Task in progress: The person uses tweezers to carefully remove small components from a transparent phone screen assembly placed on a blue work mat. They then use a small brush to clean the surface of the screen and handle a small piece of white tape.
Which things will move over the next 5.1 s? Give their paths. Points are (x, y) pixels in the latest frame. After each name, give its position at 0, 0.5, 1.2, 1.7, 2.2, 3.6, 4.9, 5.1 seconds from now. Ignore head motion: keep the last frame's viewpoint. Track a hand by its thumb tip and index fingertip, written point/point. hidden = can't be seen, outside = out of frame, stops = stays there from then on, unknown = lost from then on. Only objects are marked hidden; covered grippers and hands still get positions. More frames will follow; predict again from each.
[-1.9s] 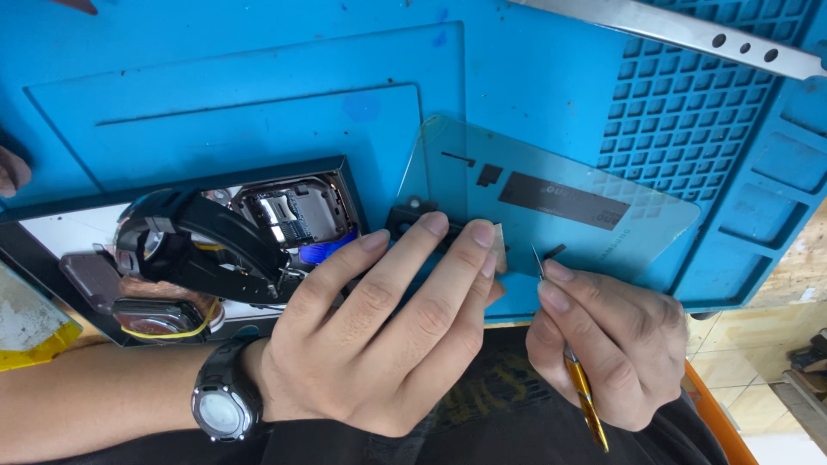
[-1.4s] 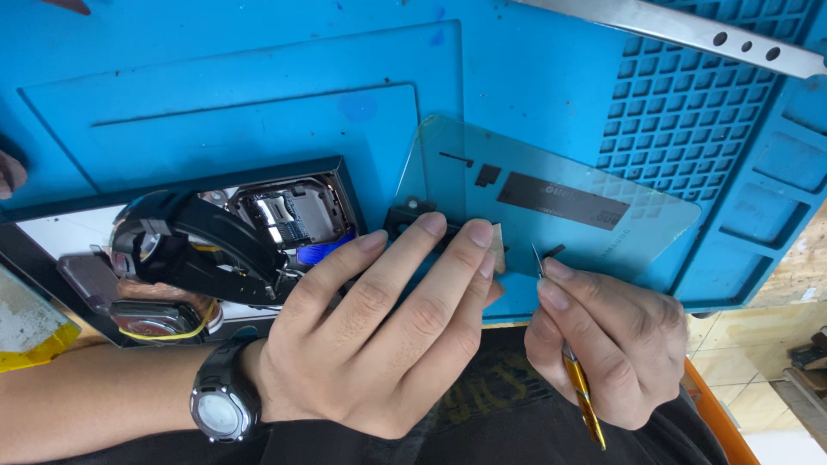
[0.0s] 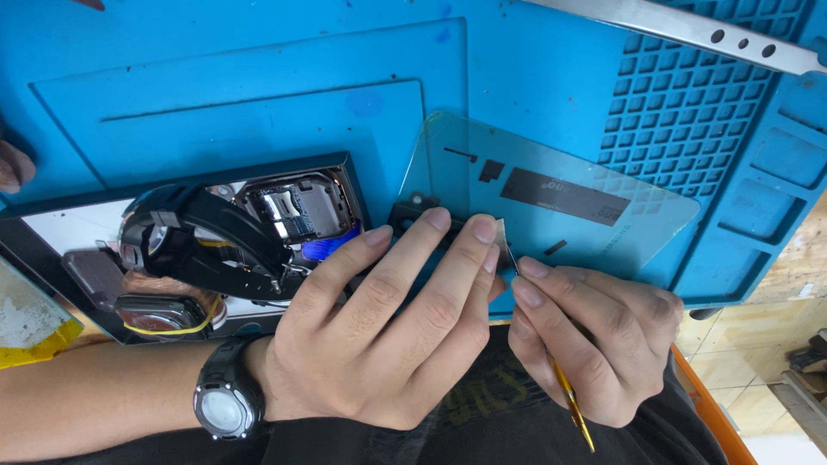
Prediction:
yellow-handled scalpel: (552, 358) (552, 358) (542, 359) (539, 360) (540, 362) (540, 362) (586, 367) (586, 374)
small silver razor blade: (501, 240) (503, 241) (503, 240) (503, 241) (502, 241) (496, 245) (473, 247) (468, 242)
left hand: (497, 275)/(493, 252) (503, 267)/(495, 253) (500, 280)/(499, 262) (501, 281)/(492, 267) (501, 283)/(489, 267) (486, 300)/(487, 267) (477, 281)/(490, 278) (477, 269)/(478, 277)
right hand: (521, 313)/(521, 293) (521, 310)/(526, 291) (517, 305)/(518, 289) (513, 311)/(514, 291) (517, 310)/(517, 297) (517, 310)/(515, 294) (561, 321)/(565, 309) (559, 321)/(563, 310)

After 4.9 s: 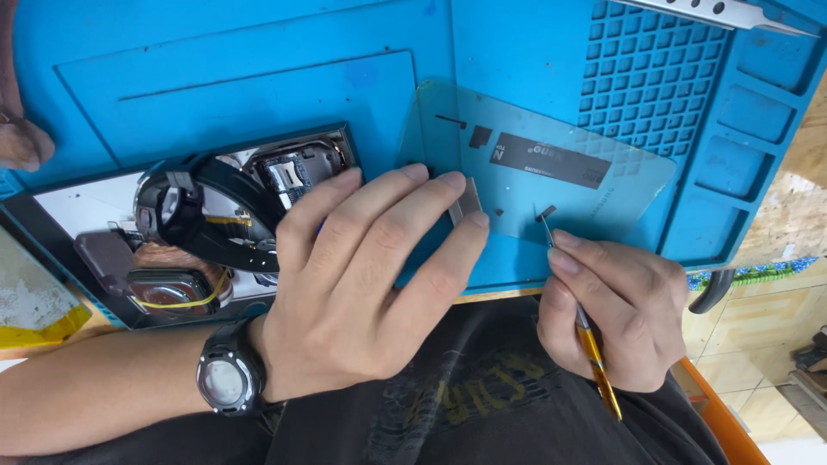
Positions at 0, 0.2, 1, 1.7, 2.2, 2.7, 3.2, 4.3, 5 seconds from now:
yellow-handled scalpel: (581, 318) (581, 321) (557, 417) (541, 365) (535, 348) (532, 343) (530, 345) (548, 391) outside
small silver razor blade: (468, 201) (463, 199) (443, 197) (439, 176) stops
left hand: (472, 220)/(484, 219) (471, 212)/(473, 220) (449, 284)/(466, 276) (466, 321)/(478, 265) (468, 293)/(477, 252) (467, 293)/(478, 251) (467, 286)/(476, 254) (458, 385)/(481, 326) outside
right hand: (555, 276)/(558, 266) (553, 274)/(555, 264) (497, 357)/(524, 350) (510, 305)/(510, 285) (511, 288)/(507, 270) (511, 286)/(505, 272) (507, 281)/(502, 270) (520, 344)/(525, 340) (508, 437)/(504, 450)

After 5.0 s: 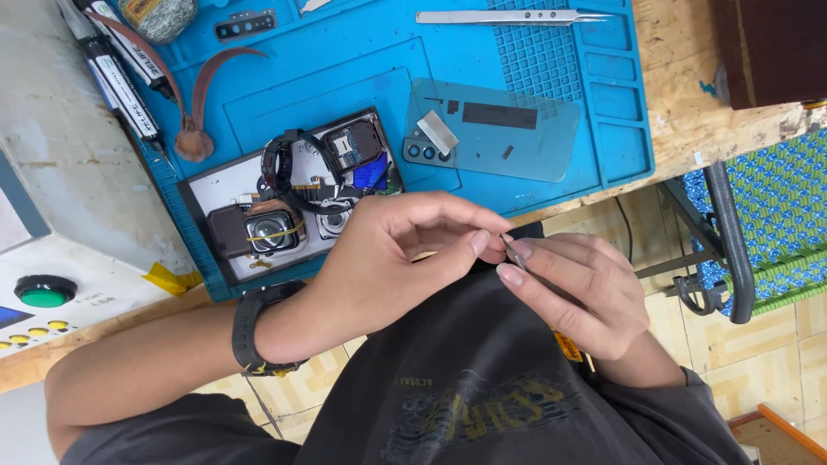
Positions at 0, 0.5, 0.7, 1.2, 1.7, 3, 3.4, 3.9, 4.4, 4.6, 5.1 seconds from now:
yellow-handled scalpel: (543, 300) (542, 296) (538, 298) (529, 298) (523, 301) (664, 136) (672, 122) (682, 105) stops
long steel tweezers: (512, 17) (512, 17) (512, 17) (512, 17) (512, 17) (512, 17) (512, 17) (512, 17) (647, 43) (724, 255) (695, 272)
left hand: (489, 241)/(510, 230) (489, 238)/(506, 224) (488, 235)/(504, 225) (486, 229)/(492, 231) (485, 229)/(490, 233) (477, 231)/(486, 225) (470, 231)/(483, 227) (469, 265)/(486, 261) (467, 264)/(491, 240) (473, 268)/(492, 243) (486, 273)/(503, 254)
right hand: (516, 277)/(510, 269) (519, 272)/(506, 256) (516, 274)/(503, 258) (509, 277)/(494, 258) (506, 286)/(491, 259) (710, 103)/(660, 96) (692, 97)/(654, 72) (584, 34)/(554, 11) (641, 56)/(653, 63) (671, 232)/(666, 243) (668, 265)/(652, 247)

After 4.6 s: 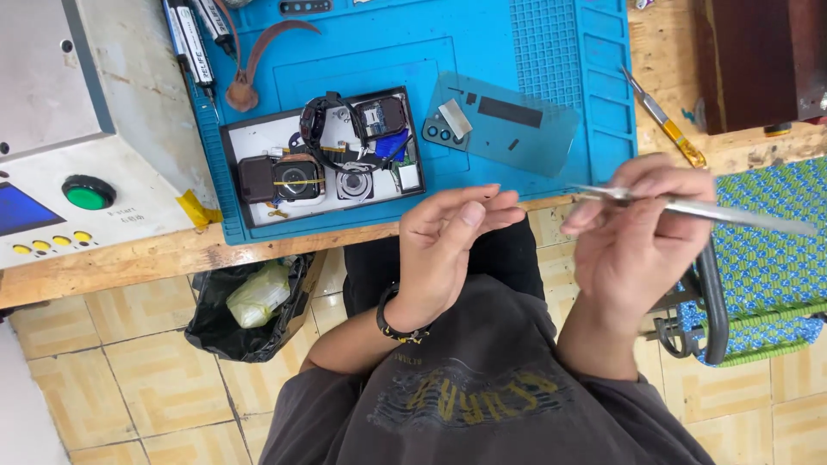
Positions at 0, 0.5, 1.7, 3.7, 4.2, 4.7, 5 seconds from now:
long steel tweezers: (691, 208) (668, 229) (628, 244) outside outside outside outside
left hand: (476, 208)/(495, 190) (488, 211)/(505, 197) (505, 229)/(515, 220) unknown
right hand: (649, 183)/(644, 194) (645, 216)/(632, 204) (588, 247)/(588, 231) outside outside outside outside

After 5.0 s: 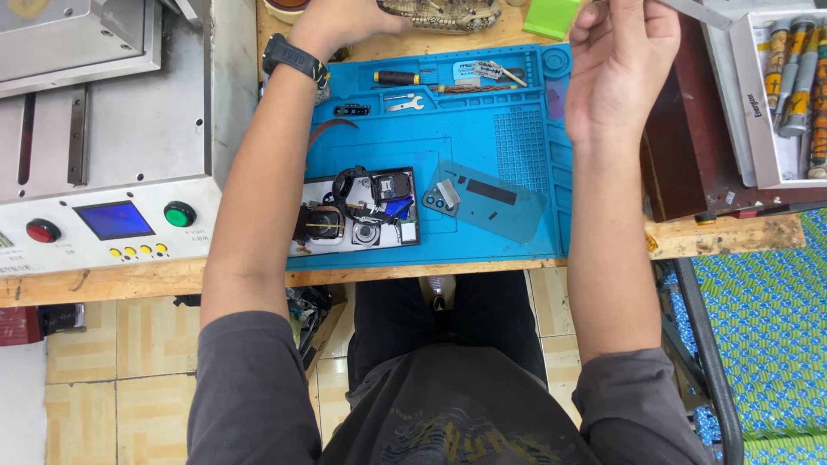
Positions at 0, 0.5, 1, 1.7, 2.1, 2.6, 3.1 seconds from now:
long steel tweezers: (685, 6) (684, 2) (611, 86) (565, 150) stops
model sailing ship: (439, 12) (445, 9) (441, 52) (433, 160) (437, 156) (448, 149) (445, 145)
left hand: (408, 23)/(385, 12) (419, 9)/(392, 7) unknown
right hand: outside outside (585, 79)/(578, 79) (545, 151)/(538, 151) (553, 146)/(546, 146) stops

